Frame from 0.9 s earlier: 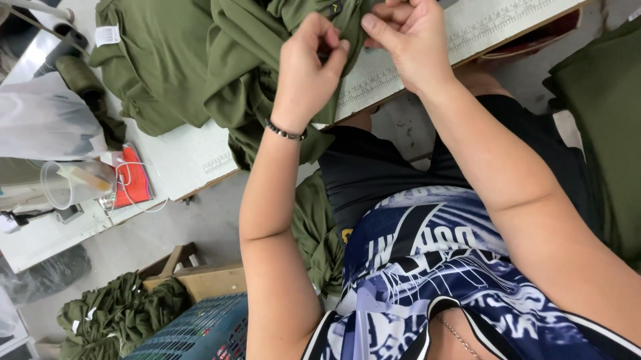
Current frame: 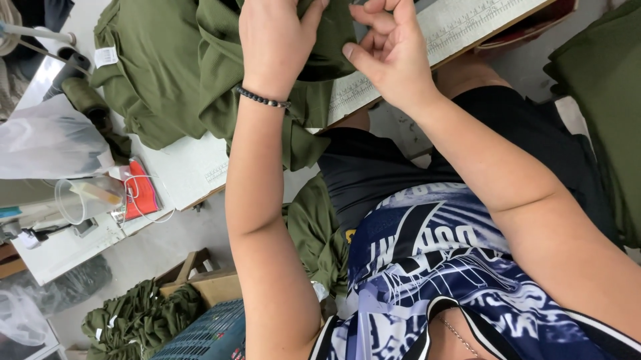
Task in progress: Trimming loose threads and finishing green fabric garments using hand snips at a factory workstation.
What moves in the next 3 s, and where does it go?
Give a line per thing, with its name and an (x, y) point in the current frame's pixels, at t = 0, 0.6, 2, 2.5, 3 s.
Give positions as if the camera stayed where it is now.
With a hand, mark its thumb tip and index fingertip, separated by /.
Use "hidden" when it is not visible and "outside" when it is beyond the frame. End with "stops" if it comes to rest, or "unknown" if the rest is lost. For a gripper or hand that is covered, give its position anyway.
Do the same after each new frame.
left hand: outside outside/(307, 7) (323, 1)/(314, 9) (320, 6)/(306, 22) (334, 20)/(326, 45)
right hand: (346, 49)/(369, 17) (346, 44)/outside (355, 31)/outside (362, 9)/(362, 28) (361, 11)/(368, 19)

